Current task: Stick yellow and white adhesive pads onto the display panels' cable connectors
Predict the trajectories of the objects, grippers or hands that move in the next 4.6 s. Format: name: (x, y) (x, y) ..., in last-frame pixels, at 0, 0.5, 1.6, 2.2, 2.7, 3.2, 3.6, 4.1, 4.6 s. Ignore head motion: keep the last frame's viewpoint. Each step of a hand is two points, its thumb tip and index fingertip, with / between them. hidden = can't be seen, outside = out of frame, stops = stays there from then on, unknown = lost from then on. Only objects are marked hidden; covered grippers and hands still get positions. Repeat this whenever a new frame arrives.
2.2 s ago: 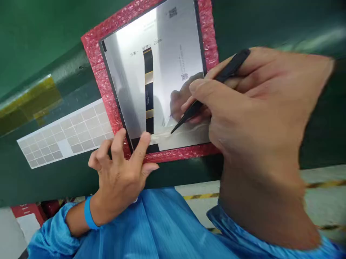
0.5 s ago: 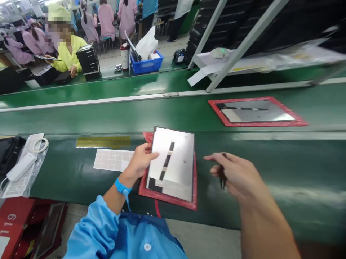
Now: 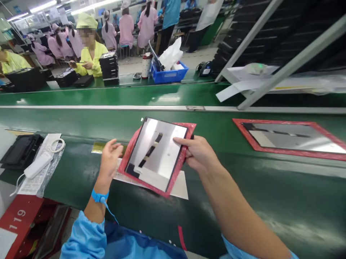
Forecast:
black tweezers: hidden hidden hidden hidden (200, 210) (166, 156) (150, 153) (145, 157) (144, 157)
display panel on red bubble sleeve: (157, 153) (143, 123) (119, 117) stops
display panel on red bubble sleeve: (292, 138) (292, 138) (262, 120) (236, 189) (235, 205) stops
left hand: (123, 147)/(117, 142) (111, 160)/(107, 156) (143, 156)/(139, 153) (191, 191)/(199, 189) (184, 215)/(181, 221) (136, 162)/(137, 158) (134, 171)/(136, 160) (135, 172)/(136, 165) (136, 173)/(136, 165)
right hand: (170, 138)/(178, 140) (150, 120)/(150, 122) (233, 141)/(243, 136) outside/(279, 246) (203, 202)/(191, 207) (159, 153)/(162, 156) (145, 152)/(148, 153) (140, 156)/(143, 157) (138, 156)/(142, 157)

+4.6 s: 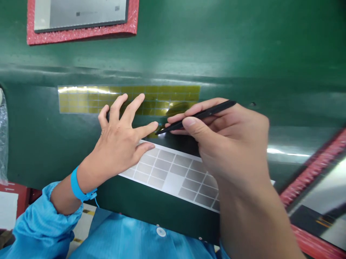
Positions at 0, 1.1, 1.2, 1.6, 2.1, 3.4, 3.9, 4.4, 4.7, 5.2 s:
black tweezers: (196, 117) outside outside outside outside outside outside outside outside (294, 179)
display panel on red bubble sleeve: (327, 205) (344, 164) (341, 162) outside outside outside outside outside outside outside
yellow adhesive pad: (156, 134) (320, 212) (324, 214) (345, 220) (339, 219) outside (334, 215) (326, 217) (320, 218) hidden
left hand: (153, 144)/(155, 129) (287, 223)/(308, 217) (282, 214)/(302, 208) (274, 211)/(305, 209) (274, 211)/(306, 211) (269, 210)/(315, 209) (261, 208)/(308, 209) (238, 204)/(316, 209) (221, 200)/(242, 188) (182, 180)/(186, 159)
right hand: (176, 115)/(184, 118) outside outside outside outside outside outside outside outside (269, 169)/(271, 170)

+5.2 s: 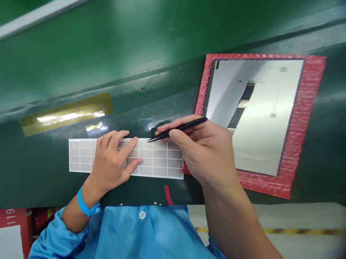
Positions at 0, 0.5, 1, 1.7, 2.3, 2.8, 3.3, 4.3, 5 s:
black tweezers: (178, 129) (178, 125) (176, 124) (173, 123) (310, 115) (284, 127) (287, 124) (286, 124) (322, 127)
display panel on red bubble sleeve: (254, 119) (254, 119) (254, 119) (254, 119) (254, 119) (261, 105) (263, 98) stops
white adhesive pad: (145, 145) (145, 145) (145, 145) (147, 145) (233, 144) (236, 149) (235, 148) (233, 150) (229, 153)
left hand: (140, 158)/(137, 140) (142, 159)/(144, 142) (142, 158)/(143, 142) (141, 159)/(144, 142) (138, 156)/(145, 141) (204, 156)/(211, 148) (203, 157)/(216, 149) (200, 158)/(219, 149) (206, 161)/(219, 148)
right hand: (166, 128)/(168, 129) (164, 125)/(169, 127) (163, 123)/(168, 125) (160, 124)/(166, 125) (277, 114)/(291, 111) (259, 123)/(277, 121) (258, 123)/(276, 121) (262, 122)/(277, 119) (287, 125)/(315, 121)

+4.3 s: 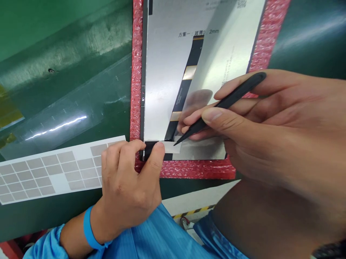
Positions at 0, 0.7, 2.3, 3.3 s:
black tweezers: (220, 108) (255, 108) (288, 104) outside
display panel on red bubble sleeve: (196, 76) (196, 78) (230, 95) outside
left hand: (145, 157)/(160, 146) (151, 160)/(162, 144) (209, 96)/(183, 98) unknown
right hand: (196, 109)/(213, 101) (222, 108)/(249, 101) (277, 84)/(283, 94) outside

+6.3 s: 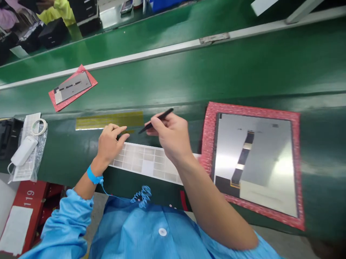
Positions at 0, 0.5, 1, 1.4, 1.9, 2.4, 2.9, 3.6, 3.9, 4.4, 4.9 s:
black tweezers: (157, 120) (144, 120) (143, 120) (182, 120) (247, 166) (253, 167) (254, 168) (254, 167) (272, 172) (273, 174) (255, 170)
display panel on red bubble sleeve: (253, 162) (253, 162) (253, 162) (253, 162) (221, 144) (228, 138) (229, 138) (231, 137) (232, 137) (234, 140) (219, 146)
yellow adhesive pad: hidden (133, 133) (132, 133) (153, 135) (209, 176) (211, 177) (212, 177) (214, 175) (213, 175) (212, 176) (203, 177)
left hand: (128, 136)/(129, 131) (130, 138)/(130, 134) (130, 138)/(130, 133) (122, 132)/(124, 129) (195, 179)/(199, 172) (192, 179)/(197, 172) (192, 180)/(198, 172) (188, 177)/(208, 173) (191, 179)/(205, 173) (201, 196)/(202, 172) (175, 187)/(173, 172)
right hand: (150, 118)/(152, 121) (138, 119)/(141, 120) (137, 118)/(140, 122) (178, 113)/(181, 121) (233, 158)/(239, 161) (237, 161)/(240, 160) (238, 162)/(240, 160) (238, 161)/(242, 159) (252, 165)/(256, 165) (255, 165)/(261, 167) (233, 157)/(258, 170)

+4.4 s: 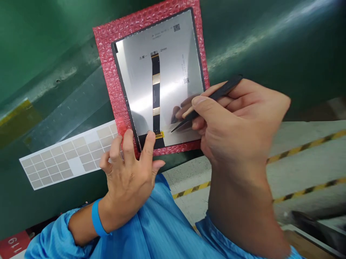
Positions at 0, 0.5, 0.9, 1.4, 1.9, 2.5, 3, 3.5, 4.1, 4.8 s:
black tweezers: (207, 103) (190, 110) (105, 125) (107, 124) (108, 123) (188, 101) (191, 100) (193, 98) (193, 99) (216, 94)
display panel on red bubble sleeve: (159, 81) (148, 99) (148, 99) (148, 99) (148, 99) (148, 99) (156, 84) (156, 83) (157, 82) (158, 79)
yellow adhesive pad: (159, 135) (149, 145) hidden hidden hidden hidden hidden hidden hidden hidden
white adhesive pad: hidden hidden (100, 149) (100, 149) (101, 150) (148, 140) (162, 139) (161, 138) (163, 138) (159, 138)
left hand: (160, 158)/(149, 134) (132, 171)/(125, 153) (107, 159)/(96, 144) (107, 159)/(95, 144) (107, 160)/(96, 144) (102, 159)/(99, 147) (148, 148)/(147, 138) (148, 149)/(148, 138) (146, 148)/(153, 135) (178, 158)/(167, 130)
right hand: (189, 100)/(194, 101) (165, 108)/(193, 106) (91, 127)/(103, 124) (95, 126)/(105, 123) (97, 127)/(104, 123) (166, 106)/(186, 100) (173, 104)/(179, 103) (174, 103)/(180, 103) (174, 104)/(176, 102) (193, 97)/(202, 101)

